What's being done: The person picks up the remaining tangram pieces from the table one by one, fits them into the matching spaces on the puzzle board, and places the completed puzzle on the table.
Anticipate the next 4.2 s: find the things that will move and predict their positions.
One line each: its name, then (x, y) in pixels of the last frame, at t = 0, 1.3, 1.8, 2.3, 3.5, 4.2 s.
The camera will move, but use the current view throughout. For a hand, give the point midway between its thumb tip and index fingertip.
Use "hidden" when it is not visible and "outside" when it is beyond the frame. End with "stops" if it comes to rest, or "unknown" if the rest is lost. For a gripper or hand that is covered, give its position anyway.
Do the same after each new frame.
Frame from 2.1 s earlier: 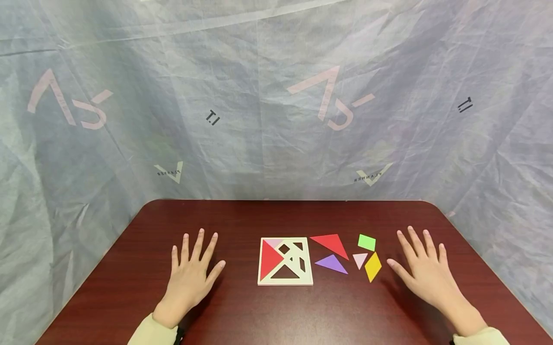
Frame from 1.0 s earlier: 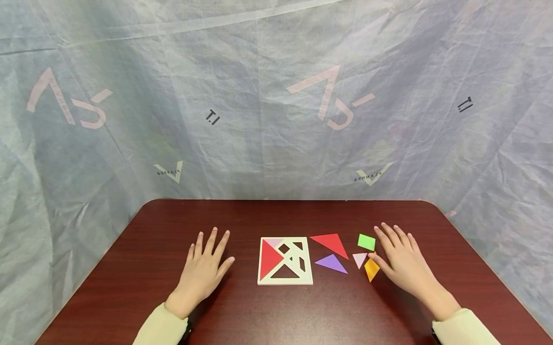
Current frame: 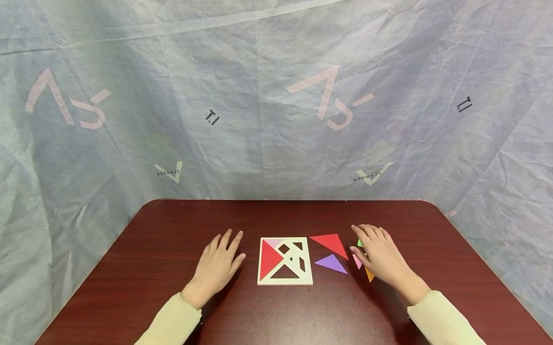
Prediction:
left hand: (243, 245) (258, 247) (261, 248) (263, 250) stops
right hand: (354, 238) (332, 240) stops

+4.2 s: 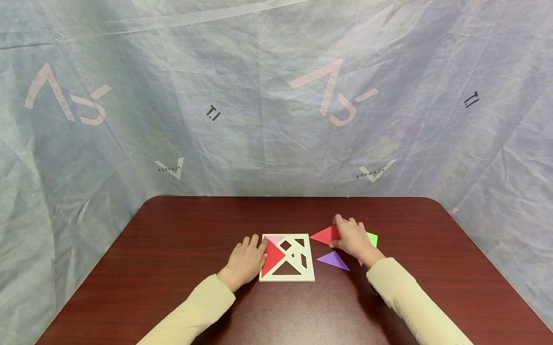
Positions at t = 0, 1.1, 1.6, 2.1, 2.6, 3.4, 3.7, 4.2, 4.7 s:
large red triangle tangram piece: (330, 237) (331, 236) (331, 237) (329, 237) (323, 241) (306, 252) (299, 257) (292, 262) (287, 267)
right hand: (333, 236) (337, 229) (336, 228) (335, 229) (328, 232) (311, 242) (305, 247) (297, 252) (291, 257)

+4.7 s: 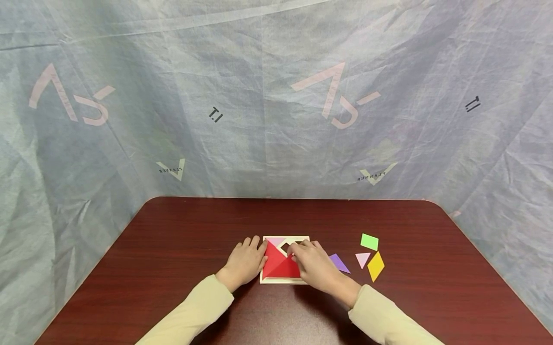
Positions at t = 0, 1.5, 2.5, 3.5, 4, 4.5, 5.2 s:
right hand: (292, 259) (287, 260) (288, 263) (288, 263) (292, 260) (301, 255) (321, 252)

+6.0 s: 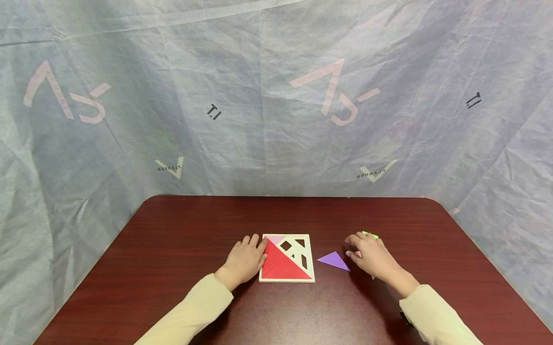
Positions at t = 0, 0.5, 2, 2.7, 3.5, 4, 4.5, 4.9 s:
right hand: (348, 249) (364, 251) (375, 260) stops

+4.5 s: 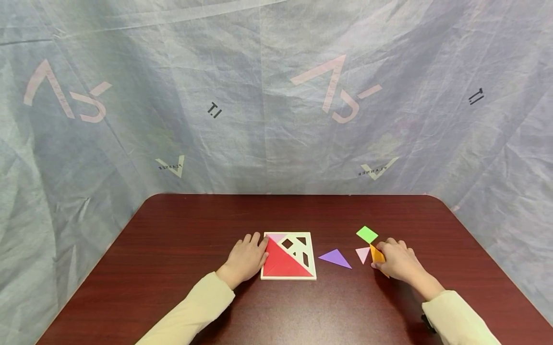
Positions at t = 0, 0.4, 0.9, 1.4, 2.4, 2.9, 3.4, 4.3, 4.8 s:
yellow parallelogram tangram piece: (378, 258) (379, 258) (380, 258) (380, 258) (382, 261) (379, 259) (371, 255) (352, 253) (340, 254)
right hand: (376, 258) (377, 259) (378, 258) (378, 259) (381, 251) (380, 247) (375, 245) (354, 244) (342, 245)

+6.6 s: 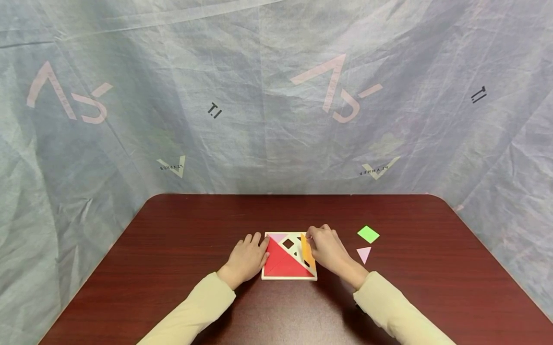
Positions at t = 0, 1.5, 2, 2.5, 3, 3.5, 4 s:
right hand: (309, 241) (309, 247) (308, 249) (309, 255) stops

